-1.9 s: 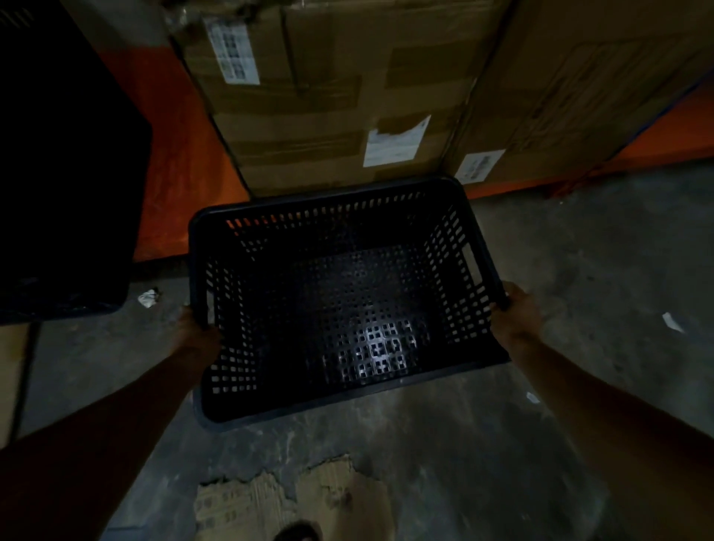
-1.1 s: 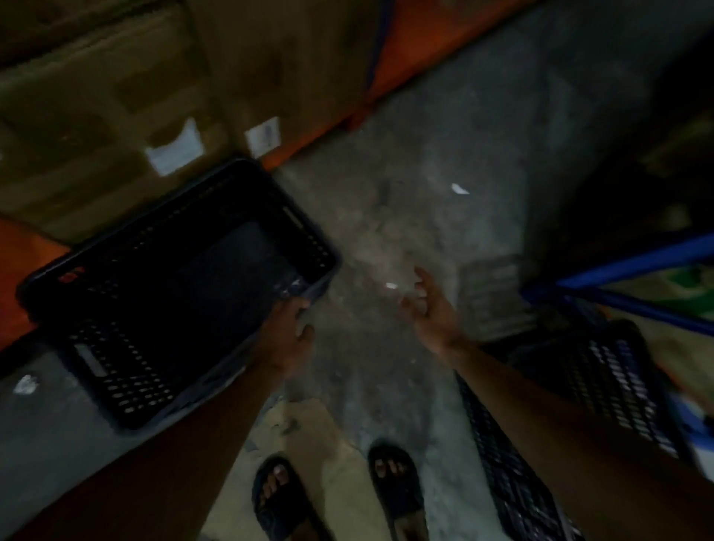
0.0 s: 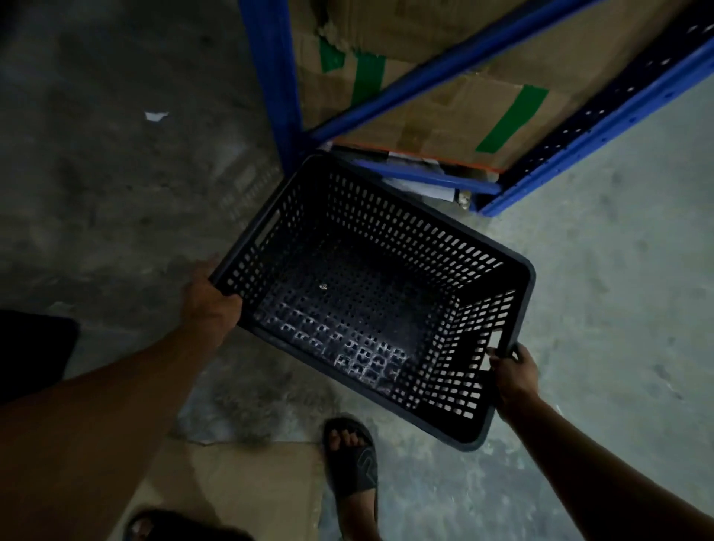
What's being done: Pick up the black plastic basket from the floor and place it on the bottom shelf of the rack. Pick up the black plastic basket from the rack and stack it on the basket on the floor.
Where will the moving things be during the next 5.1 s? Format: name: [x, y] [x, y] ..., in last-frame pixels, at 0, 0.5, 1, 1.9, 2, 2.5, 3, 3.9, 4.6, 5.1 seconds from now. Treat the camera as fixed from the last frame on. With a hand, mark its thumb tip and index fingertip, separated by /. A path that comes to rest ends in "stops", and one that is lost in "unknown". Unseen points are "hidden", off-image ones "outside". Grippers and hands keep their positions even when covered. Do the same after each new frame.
black plastic basket: [370, 301] [245, 225] outside outside outside outside outside outside [29, 323] [29, 323]
left hand: [232, 300]/[221, 279] outside unknown
right hand: [491, 360]/[496, 344] [437, 206]/[441, 169] outside outside outside outside outside outside unknown

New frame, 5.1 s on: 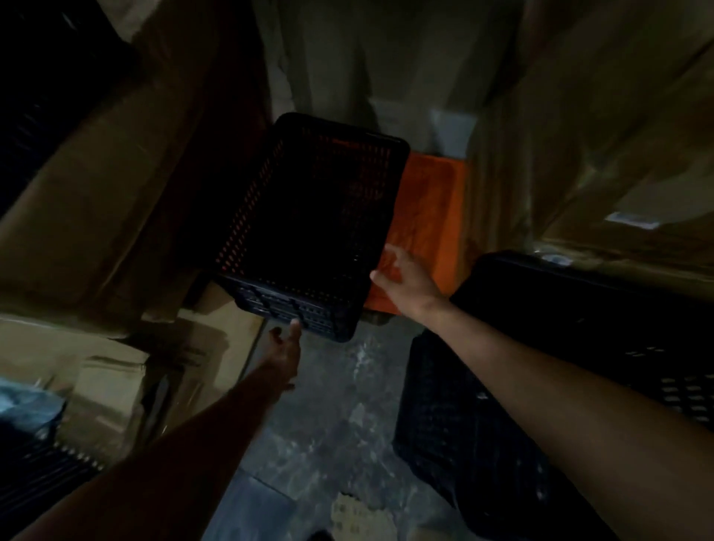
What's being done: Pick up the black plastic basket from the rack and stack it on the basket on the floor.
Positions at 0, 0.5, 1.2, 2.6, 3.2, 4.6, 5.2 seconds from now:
black plastic basket: [312, 223] [315, 221] [278, 270] outside outside [678, 396] [669, 386]
left hand: [295, 320]/[285, 329] [296, 284]/[270, 287] [239, 363]/[220, 340] unknown
right hand: [370, 271]/[383, 244] [356, 242]/[381, 232] [349, 276]/[364, 255] unknown

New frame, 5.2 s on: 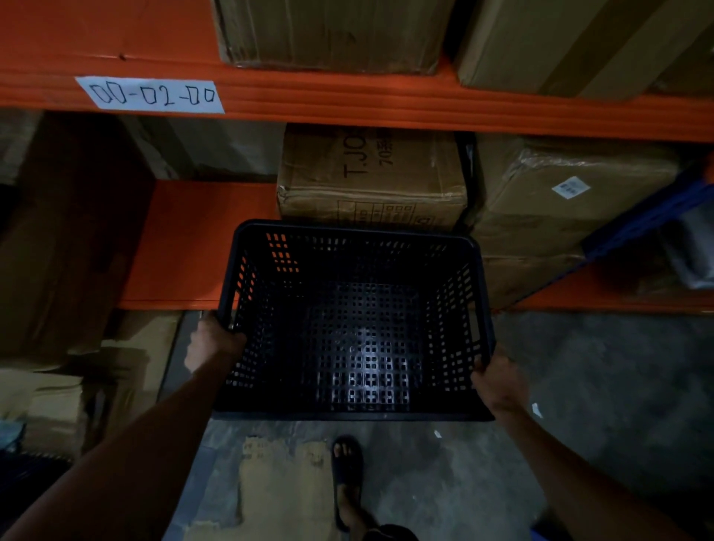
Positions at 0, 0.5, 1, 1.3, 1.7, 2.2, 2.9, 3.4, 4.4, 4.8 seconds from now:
black plastic basket: [355, 323] [356, 321] [348, 414] stops
black plastic basket: outside outside outside outside outside outside outside outside outside [220, 280]
left hand: [242, 337]/[225, 327] [237, 322]/[219, 290] [238, 385]/[198, 344] [58, 467]/[15, 437] outside outside outside outside outside outside
right hand: [479, 366]/[491, 356] [474, 374]/[493, 355] [384, 364]/[410, 328] [191, 399]/[226, 346] outside outside outside outside outside [460, 405]/[477, 389]

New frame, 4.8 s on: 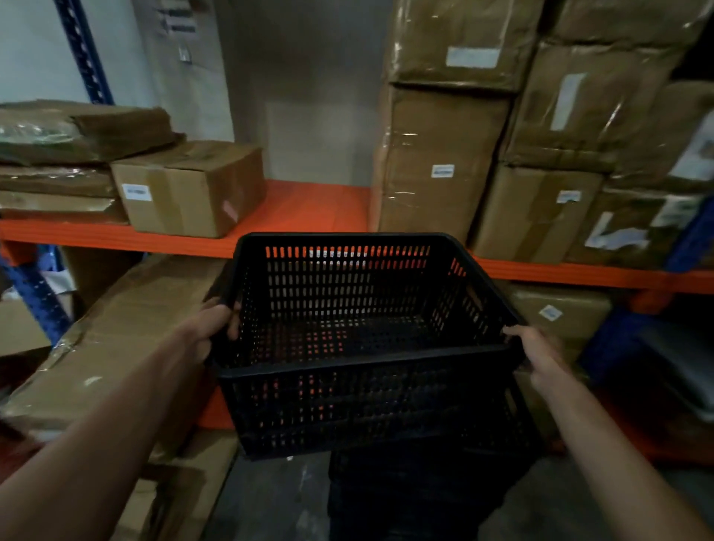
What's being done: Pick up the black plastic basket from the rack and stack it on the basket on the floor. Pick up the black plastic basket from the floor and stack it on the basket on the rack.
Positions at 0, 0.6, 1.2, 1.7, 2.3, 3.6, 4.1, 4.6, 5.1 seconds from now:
black plastic basket: [363, 340] [450, 341] [445, 340] [450, 340] [453, 340] [451, 343] [455, 343] [445, 363] [445, 363]
left hand: [230, 318]/[240, 317] [340, 320]/[353, 312] [345, 317]/[350, 308] [350, 316]/[355, 312] [358, 315]/[362, 310] [360, 319]/[350, 316] [368, 330]/[353, 303] [313, 344]/[306, 332] outside
right hand: [501, 331]/[507, 333] [578, 340]/[580, 349] [566, 344]/[569, 352] [573, 349]/[573, 354] [580, 351]/[585, 358] [576, 356]/[587, 353] [576, 342]/[583, 334] [408, 339]/[406, 341] outside/[46, 533]

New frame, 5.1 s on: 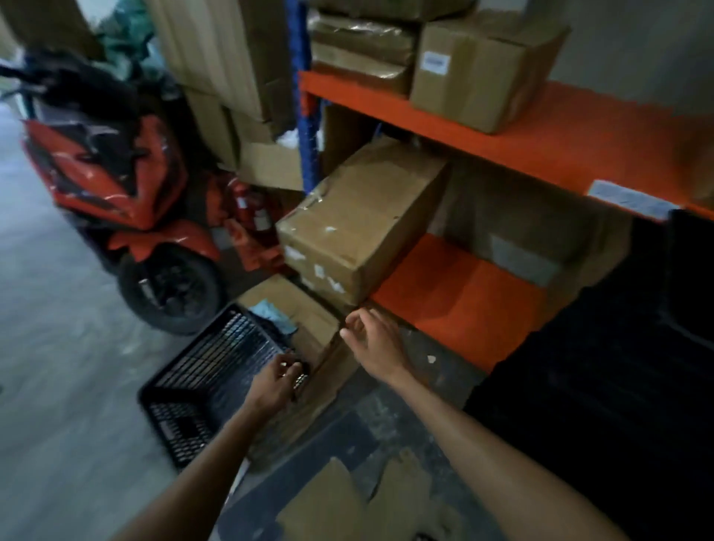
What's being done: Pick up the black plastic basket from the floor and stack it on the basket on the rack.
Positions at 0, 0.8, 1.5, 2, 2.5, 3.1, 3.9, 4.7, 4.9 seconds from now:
black plastic basket: [218, 385] [205, 363] [207, 357] [195, 302] [247, 182] [679, 49] outside outside outside
left hand: [298, 366]/[298, 366] [185, 437]/[179, 444] [156, 446]/[152, 450] [94, 324]/[92, 337] [143, 123]/[142, 145] outside outside outside outside
right hand: [342, 333]/[348, 328] [257, 369]/[265, 341] [281, 343]/[277, 333] [335, 300]/[342, 283] [570, 237]/[576, 205] outside unknown

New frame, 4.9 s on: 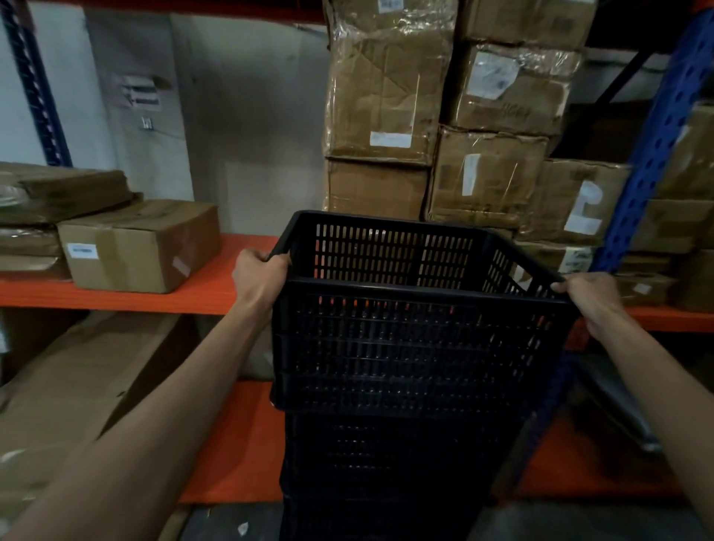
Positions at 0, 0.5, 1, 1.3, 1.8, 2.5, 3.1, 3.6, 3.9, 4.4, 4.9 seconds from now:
left hand: [289, 259]/[280, 263] [297, 255]/[297, 257] [287, 259]/[288, 258] [295, 258]/[296, 258] [289, 263]/[290, 265] [339, 246]/[323, 239] [340, 240]/[335, 239] [333, 246]/[322, 247] [332, 247]/[319, 248] [332, 245]/[322, 246] [354, 240]/[341, 246]
right hand: [550, 284]/[550, 280] [549, 287]/[552, 289] [553, 281]/[551, 285] [555, 282]/[557, 286] [557, 284]/[548, 291] [488, 270]/[516, 303] [507, 266]/[530, 302] [491, 294]/[500, 290] [491, 293]/[497, 282] [499, 274]/[501, 286] [494, 287]/[496, 270]

